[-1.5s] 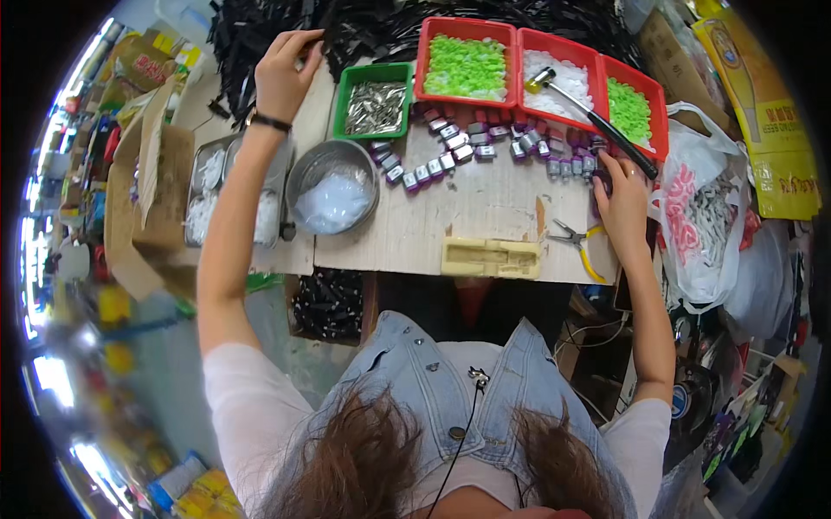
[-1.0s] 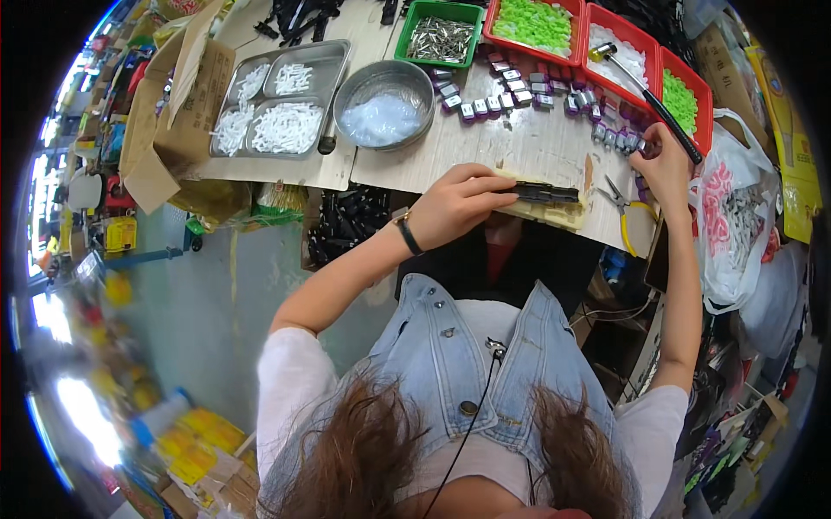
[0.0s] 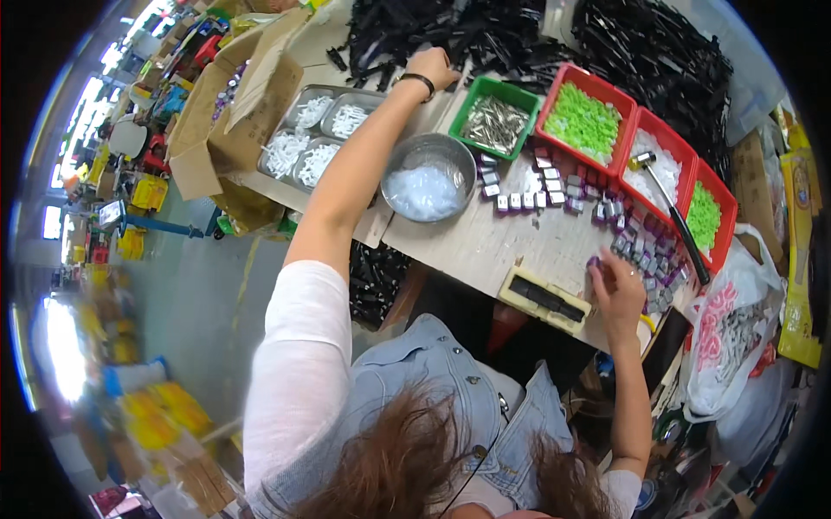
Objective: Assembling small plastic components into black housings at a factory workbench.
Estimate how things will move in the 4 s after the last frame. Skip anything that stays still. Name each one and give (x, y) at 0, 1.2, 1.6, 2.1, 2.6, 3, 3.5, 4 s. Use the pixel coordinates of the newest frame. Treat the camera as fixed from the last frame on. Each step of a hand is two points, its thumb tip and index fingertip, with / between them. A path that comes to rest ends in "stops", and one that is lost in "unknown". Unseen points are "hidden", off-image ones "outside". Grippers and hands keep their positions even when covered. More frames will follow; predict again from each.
small purple and silver motor: (593, 263) (528, 283) stops
small green plastic gear: hidden hidden hidden hidden (594, 267) (585, 311) (552, 313) (543, 292)
left hand: (452, 70)/(442, 63) (506, 133)/(510, 128) (507, 124)/(511, 125) (486, 114)/(493, 107) (560, 257)/(566, 251) (574, 323)/(576, 320) (547, 324)/(547, 316) (527, 303)/(533, 301)
right hand: (596, 271)/(603, 257) (587, 124)/(592, 110) (588, 129)/(590, 125) (624, 112)/(624, 108) (594, 272)/(596, 257) (587, 316)/(590, 303) (556, 319)/(559, 313) (555, 295)/(558, 288)

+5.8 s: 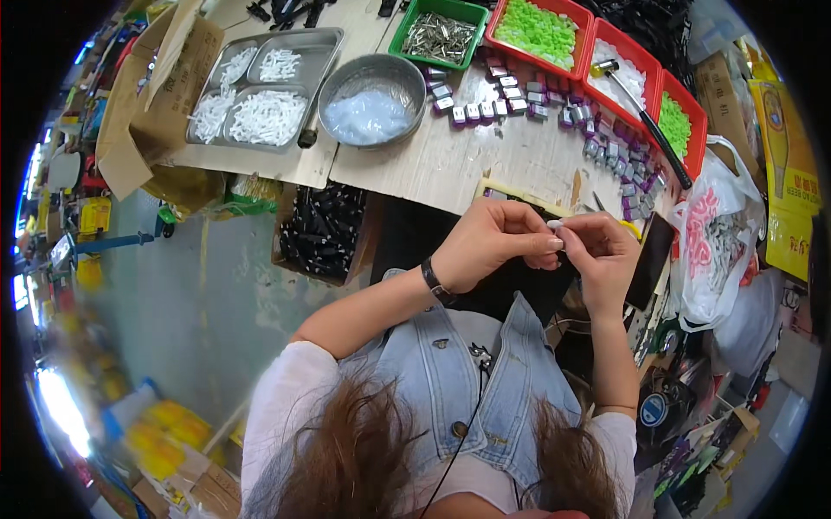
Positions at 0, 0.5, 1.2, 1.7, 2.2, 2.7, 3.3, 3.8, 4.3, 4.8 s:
small white plastic gear: (556, 226) (545, 245) (523, 218) hidden hidden hidden hidden hidden hidden hidden
small green plastic gear: hidden hidden hidden (690, 154) (642, 195) (566, 251) (547, 256) (531, 225) (510, 220) (488, 216)
left hand: (551, 241)/(551, 242) (537, 252)/(535, 249) (468, 237)/(480, 227) (414, 230)/(431, 223) (542, 251)/(545, 243) (557, 259)/(555, 244) (527, 253)/(538, 227) (490, 249)/(521, 215) (284, 65)/(285, 54) (250, 55)/(249, 49)
right hand: (563, 231)/(565, 222) (551, 252)/(556, 242) (528, 228)/(530, 208) (690, 147)/(691, 146) (679, 156)/(679, 154) (571, 254)/(581, 243) (549, 252)/(551, 241) (542, 224)/(542, 205) (538, 223)/(547, 210) (717, 223)/(723, 228)

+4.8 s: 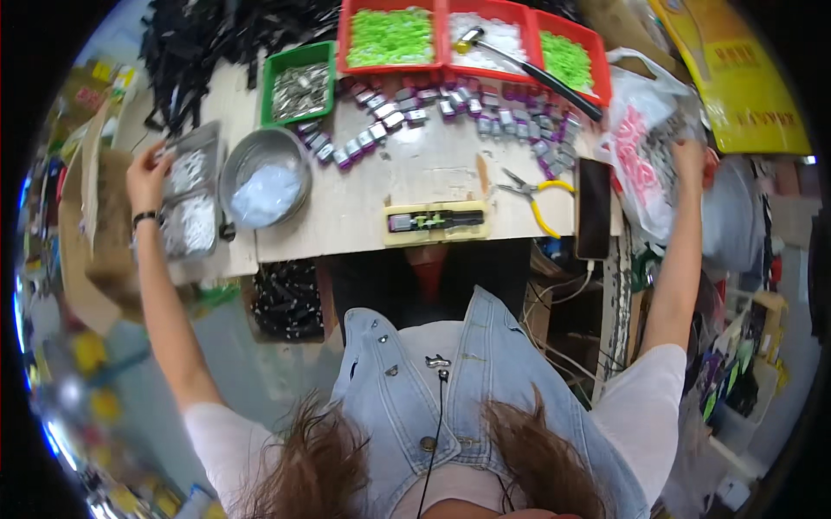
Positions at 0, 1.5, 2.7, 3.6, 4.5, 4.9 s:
small hammer with black handle: (528, 69) (528, 69) (528, 69) (528, 69) (549, 64) (564, 237)
black plastic housing cover: hidden hidden hidden outside (451, 218) (457, 216)
small white plastic lever: (165, 152) (418, 233) hidden hidden hidden hidden
grey plastic shaft: hidden (406, 247) (468, 215) (471, 219) hidden hidden
left hand: (169, 155)/(166, 149) (400, 229)/(410, 214) (446, 235)/(456, 215) (450, 201)/(441, 155) (434, 228)/(440, 204) (435, 241)/(439, 204)
right hand: (674, 142)/(682, 144) (472, 229)/(464, 217) (490, 219)/(499, 201) outside (565, 83)/(562, 57) (572, 253)/(572, 249)

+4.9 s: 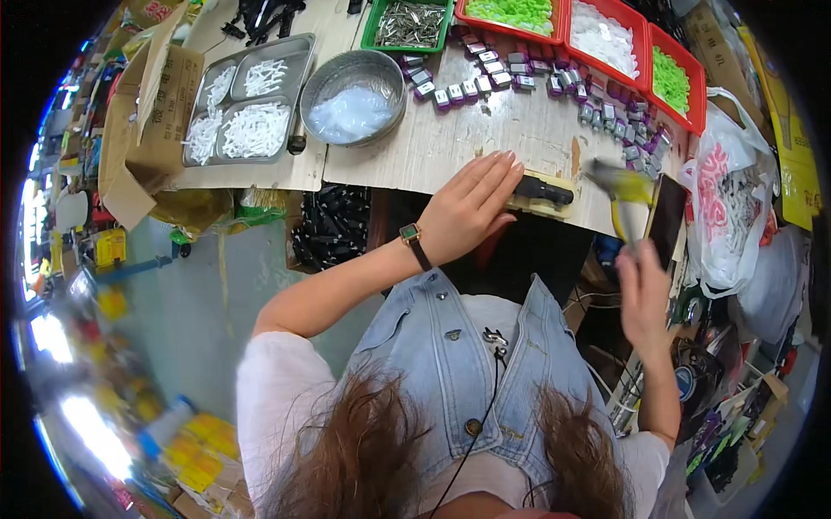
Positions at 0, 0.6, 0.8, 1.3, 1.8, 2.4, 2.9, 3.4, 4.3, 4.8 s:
small hammer with black handle: (630, 236) (611, 242) (593, 222) (644, 65) (637, 72) stops
yellow-handled pliers: (618, 191) (618, 191) (618, 191) (618, 191) (618, 191) (631, 184) (471, 181) (398, 198) (596, 163) (606, 179)
black smartphone: (666, 221) (666, 221) (666, 221) (666, 221) (668, 218) (672, 193) stops
black plastic housing: (535, 193) (535, 193) (535, 193) (506, 179) (498, 137) (423, 151) (407, 202) (359, 257) hidden hidden
black plastic housing cover: (535, 188) (528, 187) (527, 185) (503, 176) (499, 136) (425, 148) (409, 198) (360, 254) hidden hidden
black plastic housing: hidden hidden hidden hidden hidden hidden hidden hidden outside (516, 183)
left hand: (506, 209)/(522, 171) (503, 207)/(509, 164) (504, 205)/(492, 156) (564, 222)/(579, 197) (488, 119)/(509, 124) (395, 131)/(431, 136) (436, 190)/(425, 167) (352, 223)/(370, 230) (367, 2)/outside (477, 193)/(501, 178)
right hand: (638, 251)/(638, 248) (593, 253)/(596, 263) (595, 233)/(592, 252) (639, 67)/(647, 61) (653, 232)/(688, 227) (614, 187)/(619, 165) (482, 184)/(485, 172) (422, 197)/(419, 187) (592, 166)/(599, 148) (561, 95)/(560, 87)

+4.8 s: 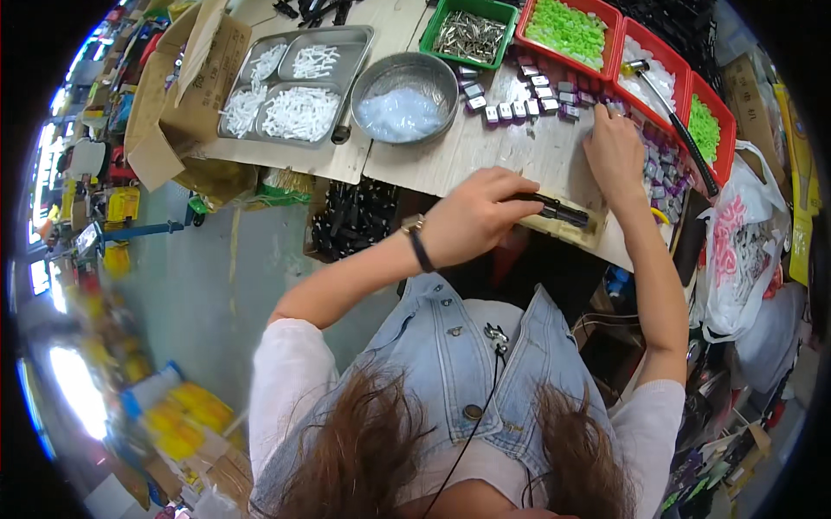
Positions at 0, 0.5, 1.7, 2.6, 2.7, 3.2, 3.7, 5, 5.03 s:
black plastic housing: (548, 206) (568, 218) (557, 213) stops
small purple and silver motor: (601, 110) (603, 155) (526, 200) stops
small green plastic gear: hidden hidden hidden hidden hidden (591, 189) (571, 194) (545, 209) (545, 210)
left hand: (515, 211)/(539, 201) (535, 243)/(562, 213) (474, 40)/(467, 35) (487, 23)/(483, 20) (524, 52)/(518, 48) (569, 203)/(568, 199) (565, 197)/(562, 198) (530, 232)/(536, 222) (530, 233)/(535, 223)
right hand: (601, 129)/(601, 121) (602, 161)/(598, 146) (547, 185)/(545, 165) (603, 55)/(602, 47) (601, 77)/(598, 70) (588, 196)/(586, 175) (574, 196)/(573, 183) (559, 213)/(562, 203) (559, 213)/(561, 203)

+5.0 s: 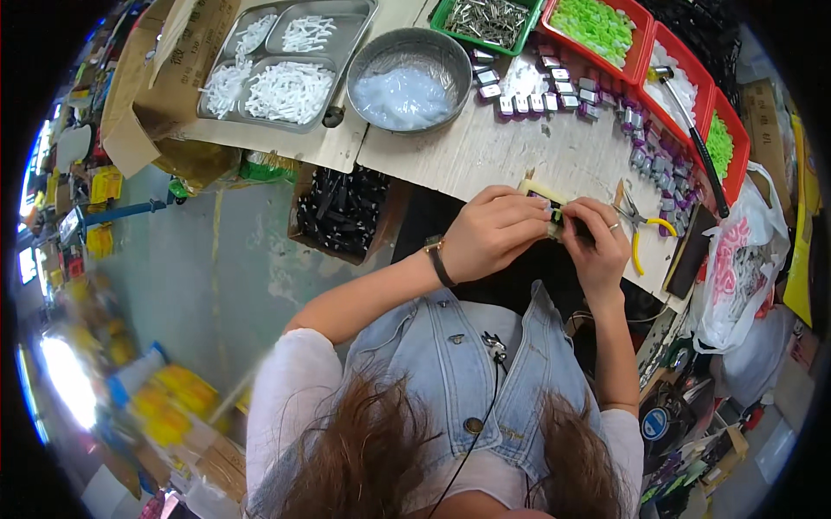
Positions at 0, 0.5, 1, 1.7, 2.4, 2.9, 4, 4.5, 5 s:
small white plastic gear: hidden hidden hidden (597, 229) (567, 219) hidden hidden hidden hidden
small green plastic gear: hidden hidden hidden hidden hidden hidden (603, 257) (571, 262) (571, 213)
left hand: (537, 238)/(544, 228) (539, 250)/(548, 241) (497, 18)/(498, 13) (589, 246)/(588, 238) (548, 242)/(552, 235) (544, 242)/(551, 238) (592, 272)/(588, 263) (567, 272)/(556, 244) (539, 248)/(565, 219)
right hand: (567, 218)/(572, 209) (669, 133)/(669, 120) (665, 86)/(668, 80) (603, 234)/(608, 226) (576, 230)/(581, 220) (575, 236)/(576, 214) (602, 274)/(615, 263) (584, 267)/(589, 256) (578, 229)/(581, 215)

